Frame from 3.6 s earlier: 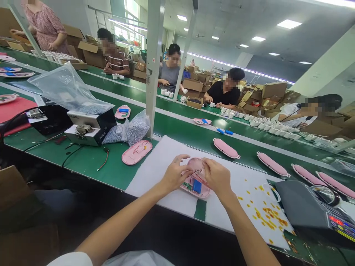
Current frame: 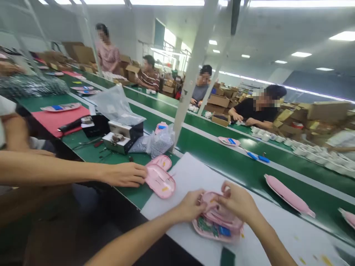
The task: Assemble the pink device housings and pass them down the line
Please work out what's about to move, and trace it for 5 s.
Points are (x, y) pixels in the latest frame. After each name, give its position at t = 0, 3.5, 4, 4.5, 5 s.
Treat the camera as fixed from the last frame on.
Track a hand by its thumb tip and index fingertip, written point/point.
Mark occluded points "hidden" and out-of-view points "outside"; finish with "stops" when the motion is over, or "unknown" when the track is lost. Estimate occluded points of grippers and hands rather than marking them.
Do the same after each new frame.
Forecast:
pink housing cover with wires: (220, 211) (250, 180) stops
pink housing base with battery and circuit board: hidden hidden (240, 252) (218, 241) (229, 253)
pink housing cover with wires: hidden hidden hidden outside (260, 252)

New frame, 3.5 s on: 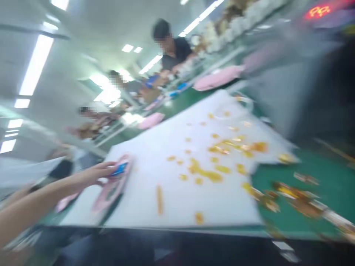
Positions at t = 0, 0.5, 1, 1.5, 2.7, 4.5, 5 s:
pink housing base with battery and circuit board: hidden (111, 194) (98, 201) (114, 201) (121, 194) (126, 181) (126, 181)
pink housing cover with wires: hidden hidden (132, 232) (91, 183) (95, 181) (104, 156) (104, 156)

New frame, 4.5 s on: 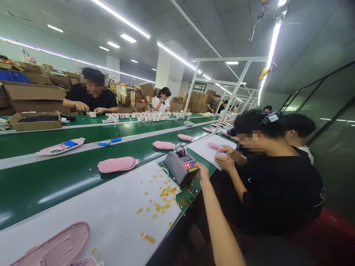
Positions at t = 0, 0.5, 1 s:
pink housing cover with wires: (53, 248) (53, 248) outside
right hand: (197, 160)/(196, 162) (198, 170)/(194, 178) (150, 200)/(152, 201)

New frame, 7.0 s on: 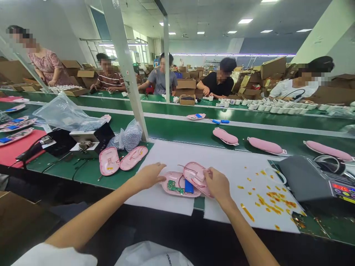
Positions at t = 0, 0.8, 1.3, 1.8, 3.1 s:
pink housing cover with wires: (199, 178) (186, 173) (181, 177) (181, 175) (179, 166)
left hand: (165, 177)/(167, 167) (162, 168)/(163, 171) (151, 183)/(153, 185) (155, 175)/(155, 178) (170, 163)/(171, 164)
right hand: (206, 171)/(206, 177) (192, 164)/(194, 169) (187, 170)/(189, 175) (190, 169)/(191, 174) (186, 158)/(188, 163)

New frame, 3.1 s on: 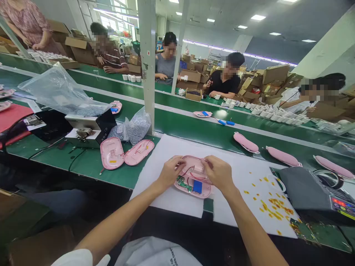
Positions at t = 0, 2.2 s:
pink housing cover with wires: (195, 168) (216, 164)
left hand: (185, 164)/(185, 164) (216, 162)/(207, 163)
right hand: (204, 160)/(203, 165) (323, 199)/(318, 205)

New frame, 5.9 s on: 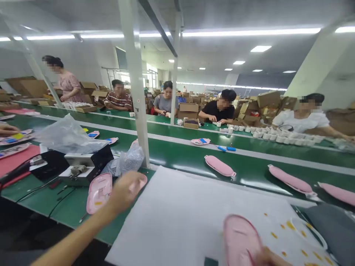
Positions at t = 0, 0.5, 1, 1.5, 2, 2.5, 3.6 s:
pink housing cover with wires: (243, 241) (203, 195) (222, 211) (239, 225) (255, 216) (198, 229) (204, 210)
pink housing base with battery and circuit board: hidden hidden (139, 189) (202, 244) (194, 242) (184, 258) (195, 245)
right hand: (238, 224)/(235, 224) (210, 192)/(205, 185) (232, 206)/(226, 199) (252, 224)/(237, 204) (266, 211)/(263, 210) (208, 232)/(210, 229) (218, 207)/(216, 205)

